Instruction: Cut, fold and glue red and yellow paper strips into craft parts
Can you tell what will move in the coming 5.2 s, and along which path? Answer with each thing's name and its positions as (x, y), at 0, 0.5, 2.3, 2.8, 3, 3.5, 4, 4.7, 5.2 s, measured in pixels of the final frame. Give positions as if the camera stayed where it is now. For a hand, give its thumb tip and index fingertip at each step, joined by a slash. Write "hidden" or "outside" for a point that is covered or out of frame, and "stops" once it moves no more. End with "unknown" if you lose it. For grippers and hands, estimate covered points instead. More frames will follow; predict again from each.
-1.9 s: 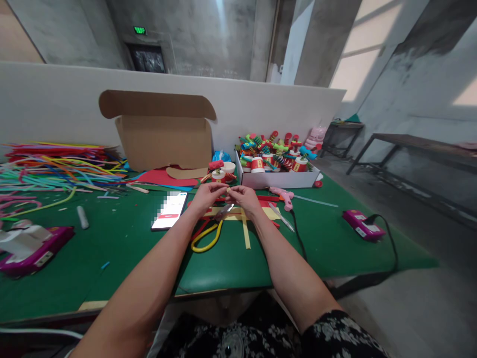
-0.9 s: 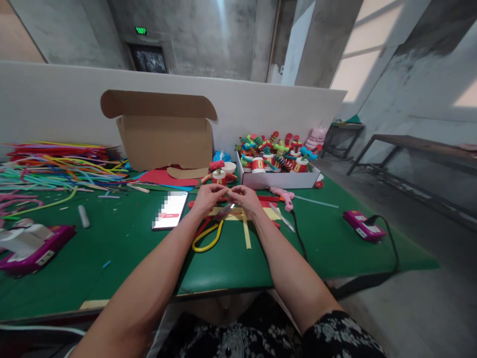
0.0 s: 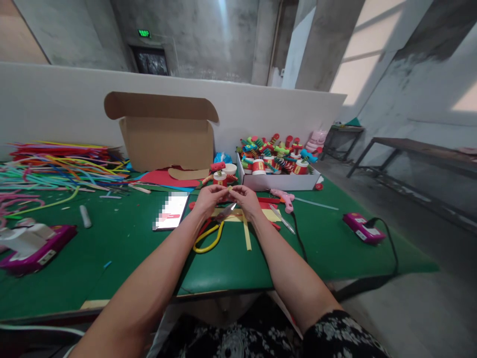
small red and yellow folded paper piece: (230, 190) (230, 193) (226, 193) (234, 190) (233, 190) (233, 190) (239, 187) stops
right hand: (229, 190)/(232, 190) (228, 194)/(232, 194) (229, 190)/(231, 193) (233, 188)/(236, 190) (232, 188)/(234, 191) (231, 189)/(234, 191) (239, 185)/(241, 187) stops

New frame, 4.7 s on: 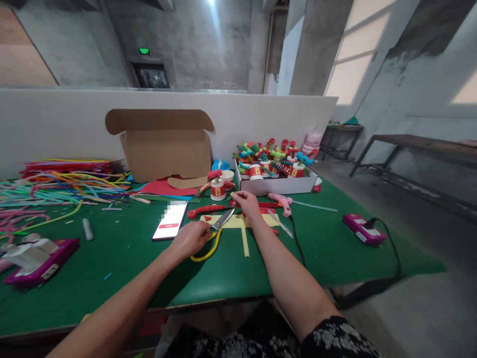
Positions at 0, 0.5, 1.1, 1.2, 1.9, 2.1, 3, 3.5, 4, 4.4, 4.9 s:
scissors with red and yellow handles: (214, 230) (214, 230) (209, 216) (215, 194) (221, 202) (221, 203) (221, 203) (221, 203) (216, 201) (205, 223) (211, 224)
small red and yellow folded paper piece: (233, 195) (233, 194) (248, 185) (243, 185) stops
left hand: (208, 231)/(206, 238) (241, 292)/(234, 297) (195, 233)/(202, 219) (209, 210)/(210, 192) (214, 212)/(217, 197) (214, 213)/(217, 198) (214, 214)/(218, 198) (215, 215)/(218, 200) (211, 212)/(215, 198) (198, 228)/(204, 221) (207, 229)/(208, 222)
right hand: (231, 193)/(234, 195) (232, 193)/(235, 194) (248, 184)/(251, 185) (245, 184)/(246, 184) (241, 185)/(242, 185) (239, 187)/(240, 187) (235, 191)/(237, 189) (235, 190)/(237, 189) (237, 187)/(239, 186) (243, 184)/(245, 184) (239, 187)/(240, 183)

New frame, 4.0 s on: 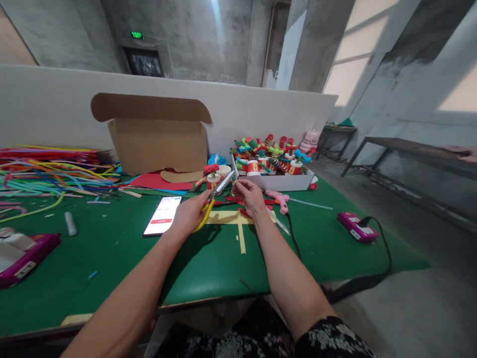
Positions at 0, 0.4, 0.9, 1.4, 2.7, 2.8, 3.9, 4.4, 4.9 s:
scissors with red and yellow handles: (212, 196) (201, 219) (207, 220) (216, 225) stops
small red and yellow folded paper piece: (236, 183) (241, 180) (239, 183) (228, 187) (219, 194) (220, 194) (219, 194) (220, 194) (223, 194)
left hand: (208, 207)/(212, 193) (194, 224)/(200, 216) (203, 225)/(204, 218) (219, 202)/(218, 201) (221, 195)/(222, 188) (221, 197)/(223, 188) (219, 197)/(221, 193) stops
right hand: (236, 183)/(237, 181) (242, 179)/(244, 179) (237, 182)/(238, 178) (229, 186)/(231, 185) (222, 193)/(219, 194) (221, 195)/(219, 195) (221, 195)/(218, 195) (223, 194)/(222, 193) (227, 185)/(221, 193)

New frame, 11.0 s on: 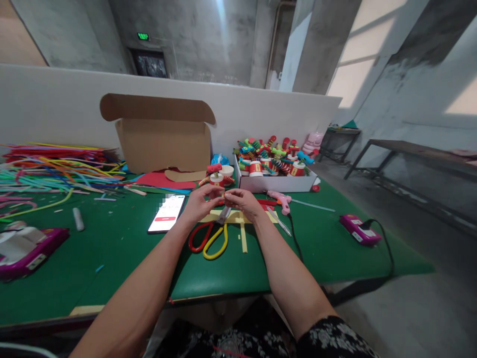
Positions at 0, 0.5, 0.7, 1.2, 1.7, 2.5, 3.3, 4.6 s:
right hand: (225, 195)/(224, 195) (225, 194)/(224, 193) (227, 192)/(224, 192) (225, 196)/(226, 190) (226, 193)/(224, 191) (231, 183)/(225, 191) (230, 187)/(226, 190) (224, 193)/(226, 189)

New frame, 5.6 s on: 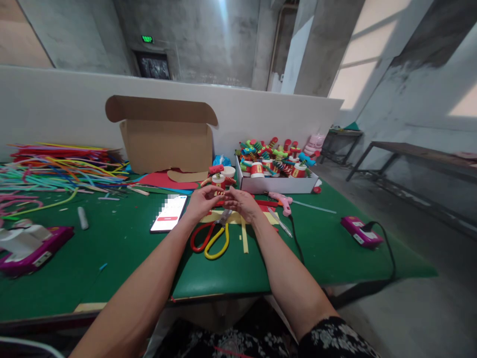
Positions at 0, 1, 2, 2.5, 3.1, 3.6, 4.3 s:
left hand: (225, 195)/(224, 192) (220, 190)/(219, 189) (223, 192)/(219, 191) (225, 194)/(220, 192) (218, 185)/(217, 189) (224, 190)/(222, 191) (220, 193)/(222, 192)

